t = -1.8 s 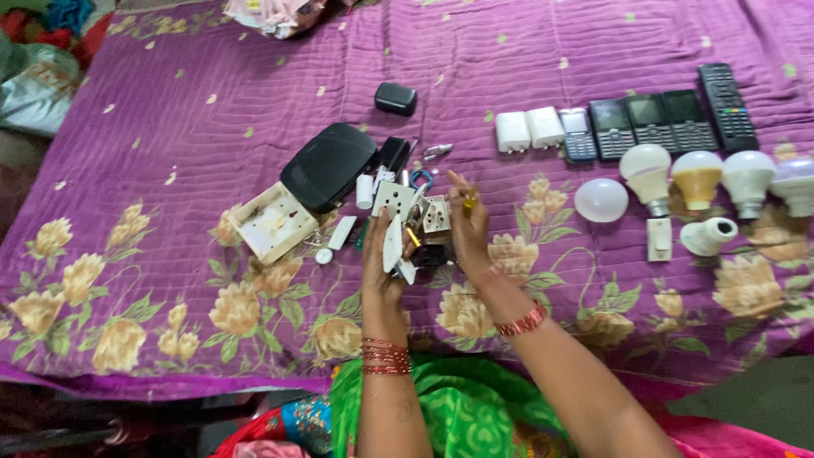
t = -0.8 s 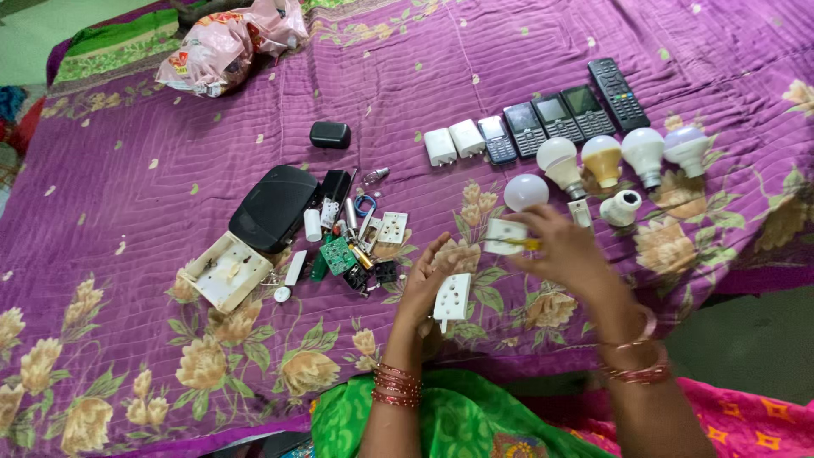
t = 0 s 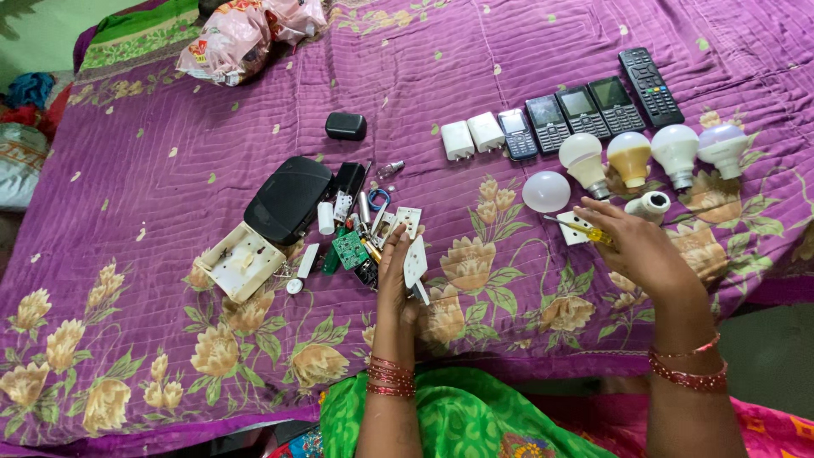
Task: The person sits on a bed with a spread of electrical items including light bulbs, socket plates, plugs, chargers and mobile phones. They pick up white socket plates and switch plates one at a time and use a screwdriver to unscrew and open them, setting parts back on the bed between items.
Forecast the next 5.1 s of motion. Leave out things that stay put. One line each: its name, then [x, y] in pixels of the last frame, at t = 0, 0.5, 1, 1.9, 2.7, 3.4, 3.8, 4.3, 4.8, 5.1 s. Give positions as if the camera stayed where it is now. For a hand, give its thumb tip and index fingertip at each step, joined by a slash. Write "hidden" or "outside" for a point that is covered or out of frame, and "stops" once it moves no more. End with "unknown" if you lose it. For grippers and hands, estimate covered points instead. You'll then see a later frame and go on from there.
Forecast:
yellow screwdriver: [588, 232] [581, 240] [462, 240] [467, 235] [480, 251] [482, 256] [485, 248] [486, 248] [468, 262] [460, 271]
white five-pin socket: [421, 291] [405, 281] [407, 278] [409, 271] [437, 242] [421, 242] stops
thin white socket faceplate: [415, 261] [389, 250] [411, 238] [419, 251] [421, 255] stops
left hand: [405, 235]/[408, 225] [380, 235]/[379, 227] [411, 238]/[402, 230] [394, 261]/[386, 229] [415, 244]/[403, 229] [420, 246]/[424, 233] [414, 244]/[426, 231] [414, 244]/[426, 234] [415, 245]/[423, 232] [418, 244]/[420, 229]
right hand: [599, 254]/[578, 210] [565, 251]/[560, 214] [439, 248]/[437, 230] [447, 242]/[445, 229] [448, 254]/[452, 251] [451, 244]/[453, 242] [462, 237]/[462, 240] [459, 239]/[459, 243] [432, 264]/[444, 250] [429, 271]/[440, 254]

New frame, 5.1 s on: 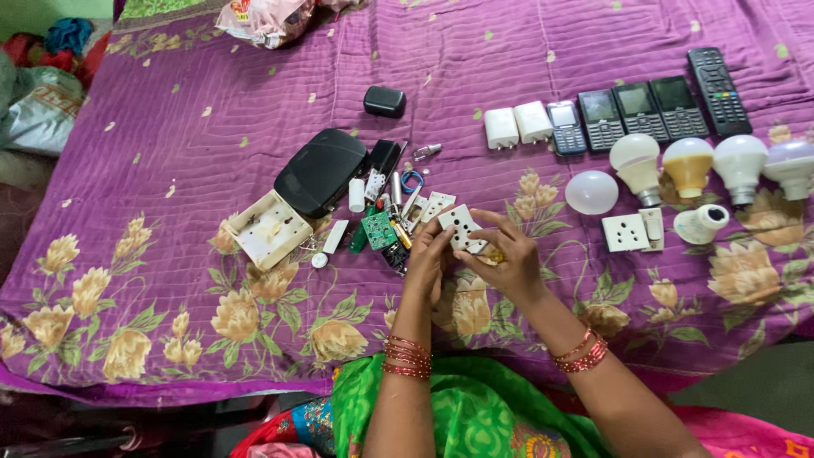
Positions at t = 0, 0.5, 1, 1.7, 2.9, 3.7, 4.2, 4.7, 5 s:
yellow screwdriver: [492, 257] [503, 272] [561, 245] [540, 248] [506, 238] [500, 239] [492, 241] stops
white five-pin socket: [459, 226] [490, 252] [565, 232] [575, 231] stops
small white switch: hidden hidden hidden hidden hidden [353, 210] [289, 230] [284, 228] [270, 230]
left hand: [450, 226]/[453, 210] [491, 249]/[500, 237] [473, 237]/[473, 213] [414, 230]/[407, 214] [412, 232]/[409, 215] [363, 216]/[351, 200] [308, 228]/[297, 223] [297, 234]/[282, 219] [282, 241]/[265, 226]
right hand: [460, 254]/[473, 238] [491, 278]/[510, 264] [558, 263]/[572, 248] [528, 259]/[545, 247] [489, 239]/[500, 240] [484, 239]/[495, 241] [486, 238]/[493, 220] [381, 201]/[365, 190] [372, 197]/[359, 170]

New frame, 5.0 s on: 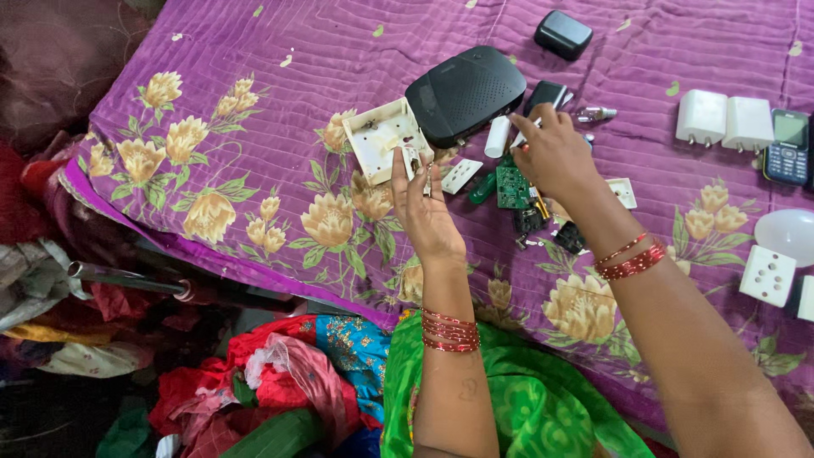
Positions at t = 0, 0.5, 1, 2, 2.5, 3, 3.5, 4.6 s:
yellow screwdriver: [656, 257] [656, 257] [656, 257] [662, 270] [687, 288] [667, 294] [664, 272] [652, 250]
white socket with black back: [460, 176] [461, 180] [556, 181] [568, 202] [584, 211] [592, 221] [462, 179] [495, 210]
black socket base: [570, 238] [570, 238] [570, 238] [570, 238] [570, 238] [570, 238] [570, 238] [626, 234]
small white switch: [413, 159] [423, 173] [463, 160] [557, 187] stops
black plug charger: [544, 99] [555, 113] stops
left hand: [421, 176]/[400, 150] [421, 175]/[397, 156] [468, 166]/[443, 140] [553, 188]/[585, 179] [580, 202]/[601, 177] [593, 210]/[612, 188] [452, 180]/[456, 148] [528, 225]/[499, 204]
right hand: [519, 154]/[517, 118] [470, 198]/[477, 171] [554, 211]/[571, 184] [652, 275]/[661, 254] [675, 291]/[690, 270] [656, 297]/[667, 281] [633, 272]/[639, 280] [611, 246]/[628, 235]

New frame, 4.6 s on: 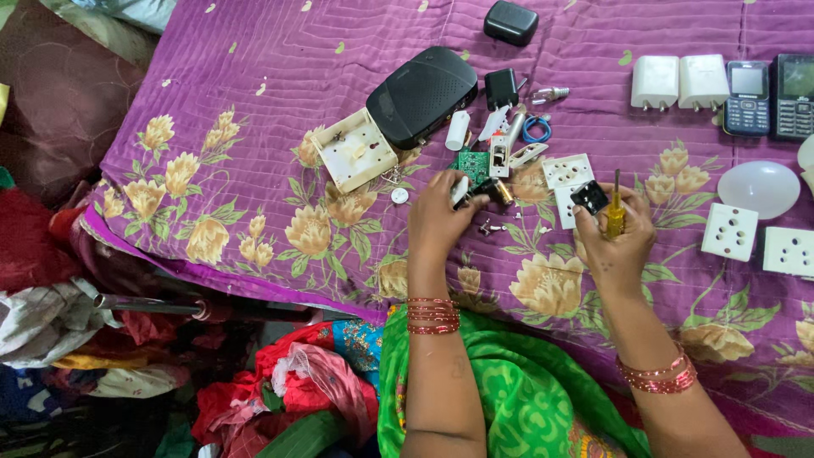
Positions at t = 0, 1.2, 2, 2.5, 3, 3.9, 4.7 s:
yellow screwdriver: [616, 210] [619, 214] [610, 219] [634, 207] [564, 176] [620, 178] [627, 182]
thin white socket faceplate: [568, 207] [568, 207] [568, 207] [547, 208] [534, 198] [538, 176] [570, 208]
white socket with black back: [459, 191] [446, 177] [496, 182] [538, 206] [515, 201] [510, 187] [475, 186]
green circuit board: [472, 167] [471, 158] [440, 169] [440, 169] [440, 169] [440, 169] [489, 163]
black socket base: [589, 197] [593, 200] [538, 203] stops
small white switch: [499, 155] [480, 158] [501, 167] stops
gold battery: [504, 192] [475, 173] [469, 175] [465, 176] [465, 176] [465, 176] [517, 179]
left hand: [490, 201]/[462, 184] [464, 179]/[447, 166] [522, 187]/[507, 175] [559, 236]/[545, 193] [544, 223]/[520, 182] [552, 201]/[521, 162] [512, 193]/[490, 180]
right hand: [578, 212]/[594, 198] [582, 211]/[603, 234] [579, 212]/[584, 214] [594, 207]/[595, 180] [561, 204]/[576, 180] [599, 178]/[602, 158] [603, 177]/[597, 174]

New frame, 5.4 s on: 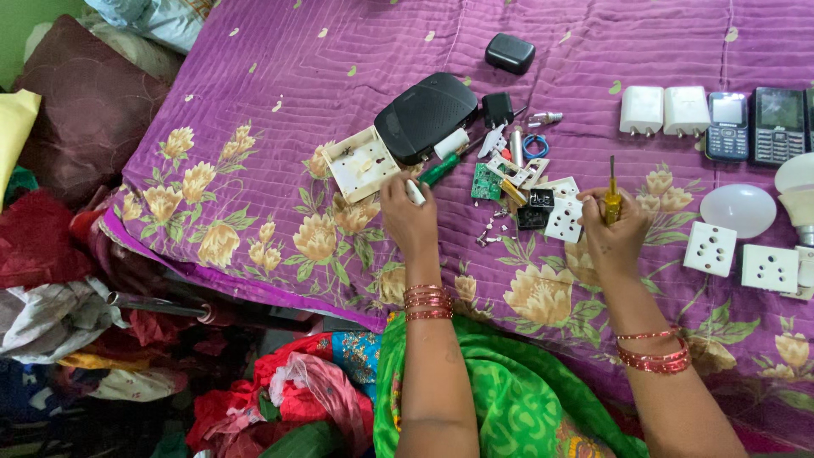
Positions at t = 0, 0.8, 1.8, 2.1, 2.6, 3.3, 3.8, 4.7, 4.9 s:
yellow screwdriver: [612, 200] [613, 200] [608, 199] [583, 202] [579, 208] [575, 206] [575, 206] [557, 118] [528, 130]
white socket with black back: [415, 192] [408, 193] [457, 195] [473, 195] [491, 191] [491, 192] [439, 200] stops
green circuit board: [487, 182] [416, 164] [430, 170] stops
small white switch: [502, 168] [502, 168] [470, 171] hidden hidden hidden hidden hidden hidden
left hand: [428, 185]/[415, 182] [428, 183]/[407, 183] [466, 201]/[458, 175] [489, 192]/[482, 181] [509, 191]/[498, 181] [505, 189]/[498, 184] [450, 177]/[452, 178] [419, 172]/[421, 163] [425, 175]/[427, 170]
right hand: [591, 199]/[583, 197] [589, 199]/[580, 200] [585, 198]/[578, 199] [572, 200]/[577, 217] [570, 206]/[574, 216] [569, 206]/[572, 216] [565, 201]/[565, 207] [541, 123]/[548, 126] [513, 147]/[520, 140]

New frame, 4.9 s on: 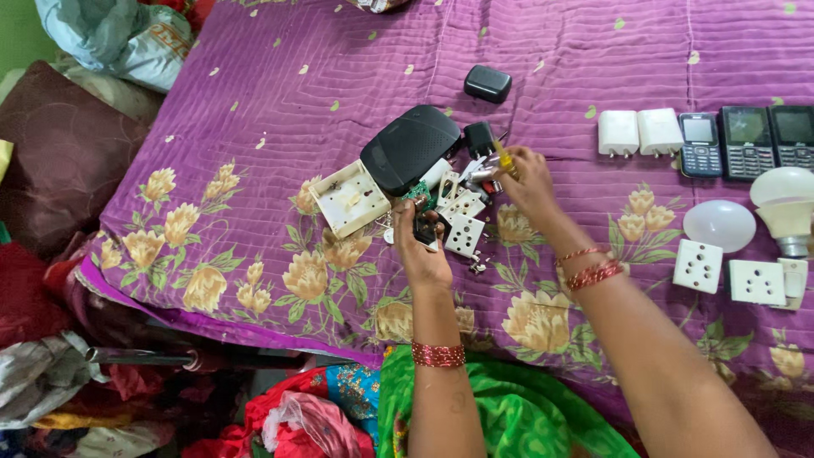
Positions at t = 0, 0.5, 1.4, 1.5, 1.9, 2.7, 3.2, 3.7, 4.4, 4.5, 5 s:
yellow screwdriver: [504, 158] [597, 260] [617, 249] [619, 247] [617, 247] [615, 245] [613, 244] [612, 245] stops
white socket with black back: [426, 228] [492, 222] [512, 238] [512, 236] [510, 232] [507, 225] [509, 221] [518, 213] [521, 212] [522, 214] [533, 208]
silver metal tube: [485, 174] [493, 190] stops
blue wire coil: [515, 177] [520, 199] [520, 199] [520, 199] [520, 199] [520, 199] [520, 199] hidden hidden hidden hidden
left hand: [406, 207]/[408, 201] [516, 215]/[513, 215] [493, 193]/[540, 204] [489, 191]/[541, 202] [508, 201]/[532, 205] [490, 216]/[513, 185] [491, 206]/[513, 186] [512, 215]/[507, 185] [529, 215]/[505, 184] [531, 215]/[509, 185] [528, 214]/[527, 195]
right hand: [490, 174]/[497, 166] [551, 249]/[556, 232] [576, 240]/[587, 254] [576, 241]/[578, 239] [577, 241]/[577, 237] [575, 240]/[576, 235] [575, 238]/[576, 235] [571, 240]/[573, 235] [569, 240]/[569, 242] stops

